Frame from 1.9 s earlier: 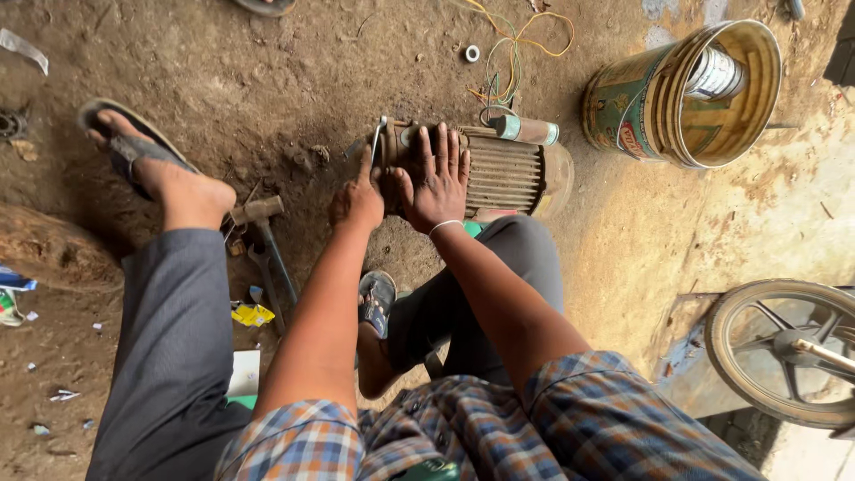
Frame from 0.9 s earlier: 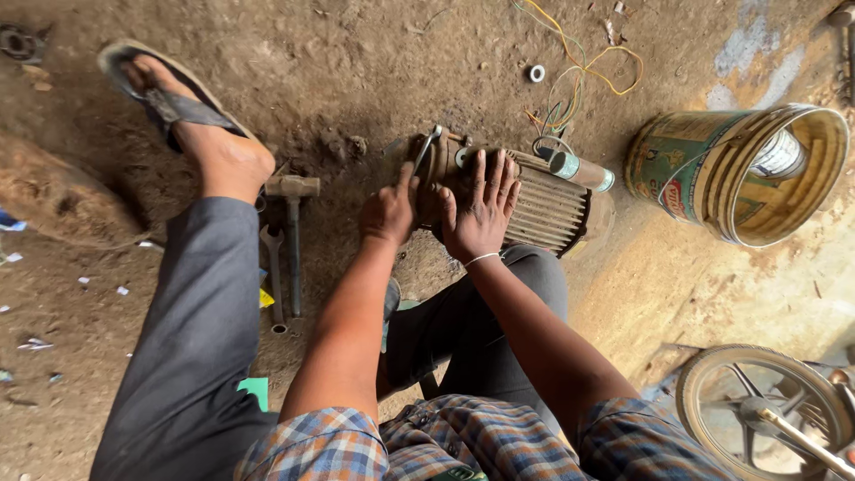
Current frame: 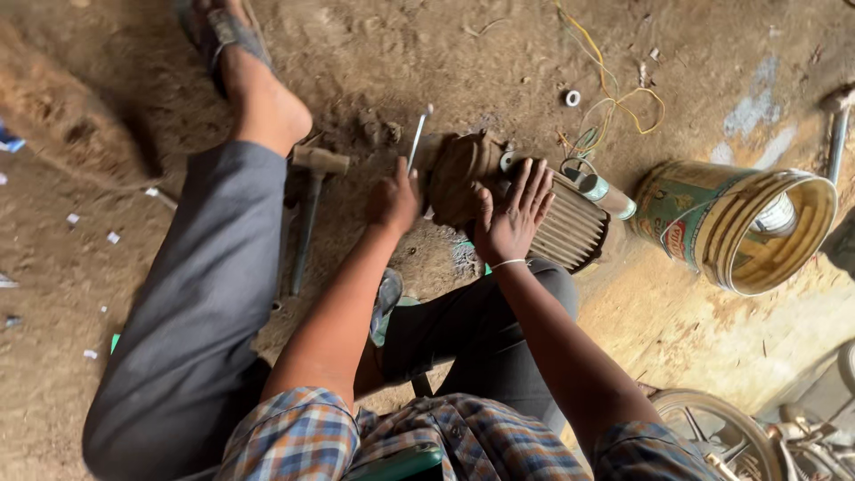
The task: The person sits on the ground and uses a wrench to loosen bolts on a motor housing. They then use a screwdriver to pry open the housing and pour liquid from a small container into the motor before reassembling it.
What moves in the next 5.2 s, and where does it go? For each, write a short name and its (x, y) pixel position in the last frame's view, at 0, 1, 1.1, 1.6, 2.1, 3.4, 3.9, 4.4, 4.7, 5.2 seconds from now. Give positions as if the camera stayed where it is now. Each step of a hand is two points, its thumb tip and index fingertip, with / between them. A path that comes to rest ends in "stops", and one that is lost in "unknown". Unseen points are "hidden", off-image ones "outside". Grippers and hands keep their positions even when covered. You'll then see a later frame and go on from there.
silver ring wrench: (413, 150) (432, 165) (433, 165) (434, 164) (430, 161) (441, 198) stops
left hand: (415, 173)/(402, 162) (424, 192)/(424, 183) (426, 190)/(426, 181) (432, 172)/(422, 194) (427, 175)/(419, 191) (427, 233)/(427, 199) (424, 220)/(415, 242) (427, 228)/(420, 207) (417, 233)/(417, 214) (432, 223)/(418, 195)

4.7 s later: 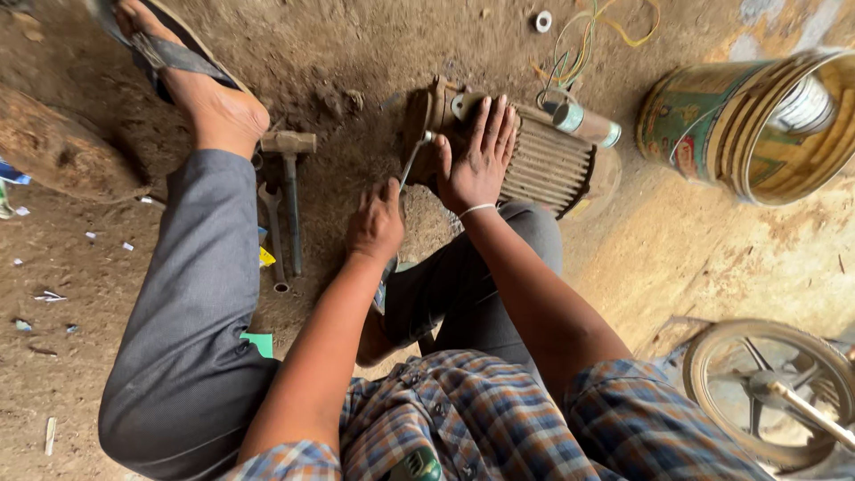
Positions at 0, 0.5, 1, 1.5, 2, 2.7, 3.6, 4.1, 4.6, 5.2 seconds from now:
silver ring wrench: (407, 170) (410, 166) (413, 165) (390, 140) (420, 109) (424, 107) (424, 113) (369, 138) (387, 203) (406, 187)
left hand: (393, 203)/(392, 185) (408, 191)/(392, 165) (404, 190)/(395, 173) (398, 166)/(388, 166) (422, 126)/(415, 101) (421, 142)/(417, 109) (416, 133)/(410, 135) (376, 160)/(367, 166) (387, 228)/(380, 193) (401, 202)/(403, 207)
right hand: (442, 139)/(490, 101) (443, 136)/(493, 97) (442, 140)/(495, 99) (463, 134)/(520, 113) (454, 136)/(509, 104) (453, 134)/(510, 101) (455, 134)/(516, 96) (452, 143)/(508, 105) (448, 150)/(494, 105) (451, 144)/(504, 105)

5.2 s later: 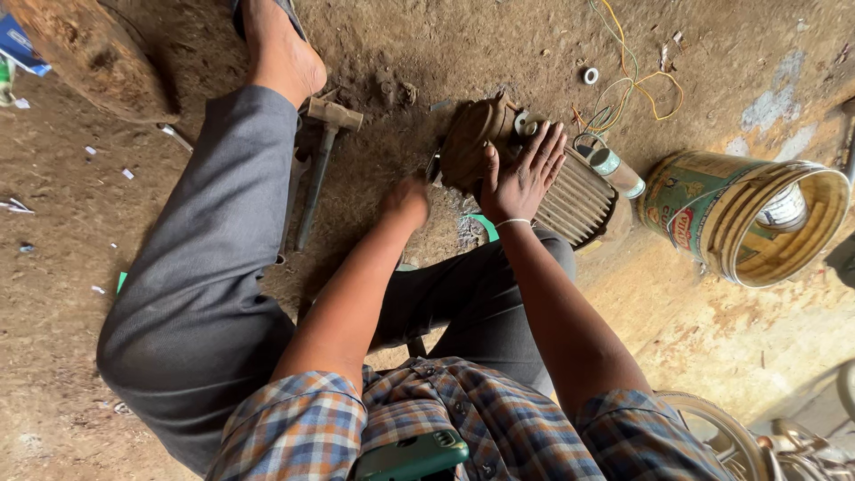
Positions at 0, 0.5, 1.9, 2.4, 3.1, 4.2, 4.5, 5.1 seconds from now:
silver ring wrench: (423, 180) (426, 175) (409, 170) (462, 156) (464, 161) (467, 159) (456, 162) (450, 168)
left hand: (415, 194)/(415, 199) (416, 183)/(422, 161) (406, 186)/(402, 182) (446, 192)/(452, 155) (459, 177)/(450, 170) (442, 198)/(456, 158) (434, 194)/(442, 158) (424, 186)/(419, 200)
right hand: (492, 147)/(551, 123) (490, 137)/(557, 110) (516, 139)/(571, 129) (507, 141)/(559, 115) (504, 141)/(556, 113) (507, 140)/(557, 116) (502, 138)/(553, 112) (503, 146)/(557, 121)

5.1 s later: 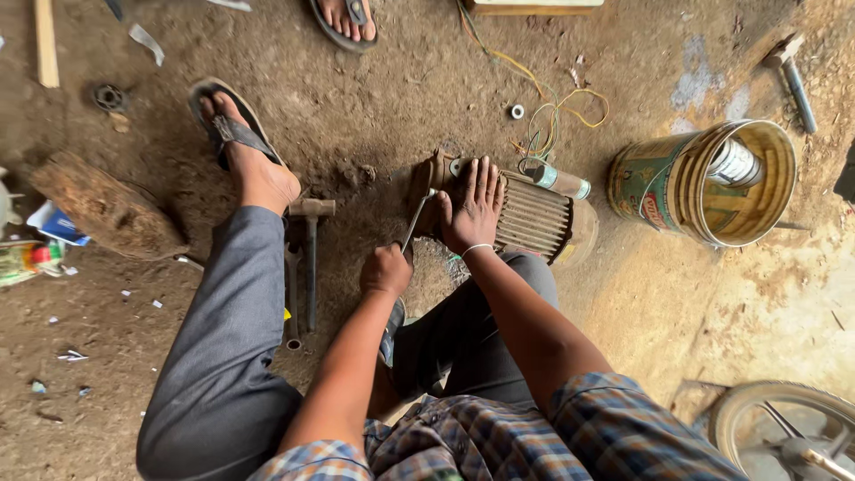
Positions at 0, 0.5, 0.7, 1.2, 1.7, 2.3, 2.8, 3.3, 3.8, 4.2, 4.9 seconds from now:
silver ring wrench: (414, 222) (415, 217) (386, 217) (367, 228) (420, 171) (422, 177) (425, 176) (419, 176) (397, 171) (390, 261) (413, 259)
left hand: (396, 243)/(397, 257) (402, 243)/(400, 255) (389, 238)/(383, 254) (365, 245)/(365, 249) (420, 194)/(415, 171) (419, 200)/(417, 171) (411, 192)/(407, 204) (400, 182)/(407, 215) (393, 198)/(385, 203) (389, 277)/(385, 275) (406, 297)/(405, 270)

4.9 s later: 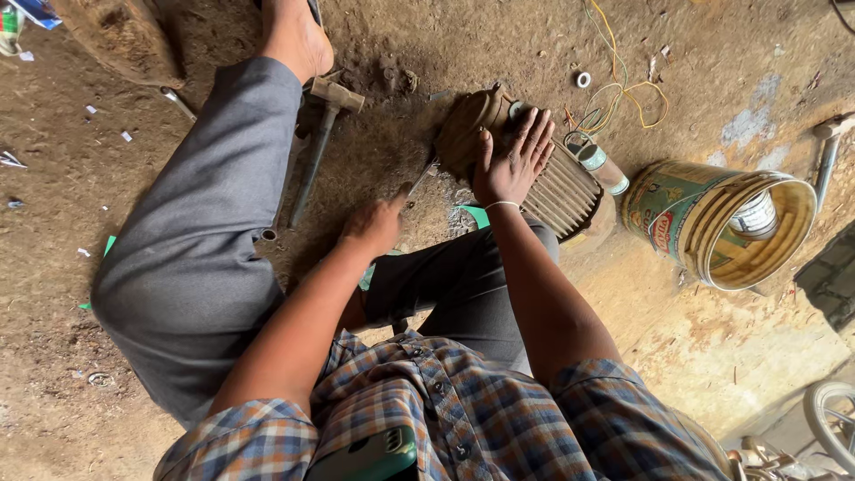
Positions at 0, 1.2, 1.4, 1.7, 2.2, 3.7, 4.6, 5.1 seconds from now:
silver ring wrench: (415, 184) (413, 180) (413, 171) (399, 182) (415, 182) (400, 200) (412, 173) (403, 185)
left hand: (394, 220)/(402, 193) (397, 200)/(384, 204) (396, 200)/(385, 202) (383, 205)/(382, 190) (394, 209)/(397, 193) (397, 196)/(392, 192) (390, 197)/(393, 181) (398, 174)/(398, 169)

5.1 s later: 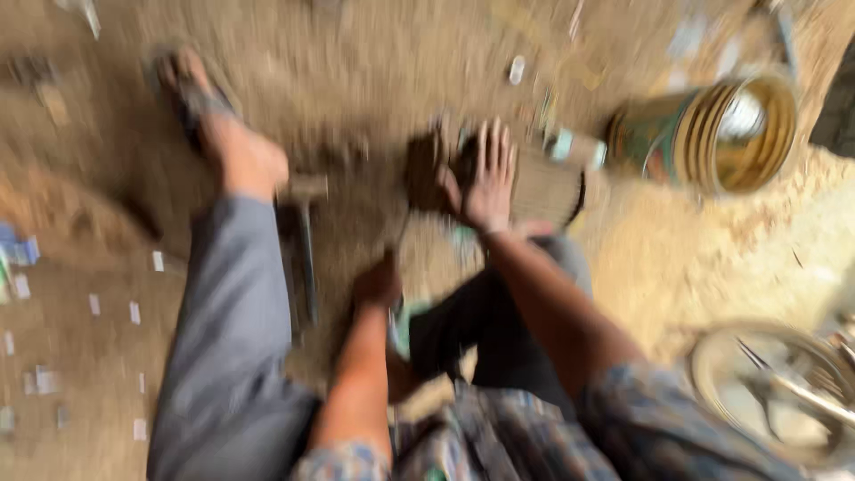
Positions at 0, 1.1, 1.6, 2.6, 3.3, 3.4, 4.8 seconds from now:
silver ring wrench: (401, 237) (403, 155) (403, 150) (365, 160) (355, 235) stops
left hand: (392, 229)/(390, 223) (398, 159)/(397, 172) (402, 155)/(400, 177) (370, 183)/(357, 183) (390, 327)/(388, 305) (413, 338)/(409, 326) (429, 319)/(423, 304)
right hand: (442, 161)/(491, 115) (438, 159)/(474, 113) (438, 159)/(476, 116) (449, 140)/(491, 94) (440, 164)/(480, 120) (438, 165)/(477, 122) (488, 158)/(522, 149)

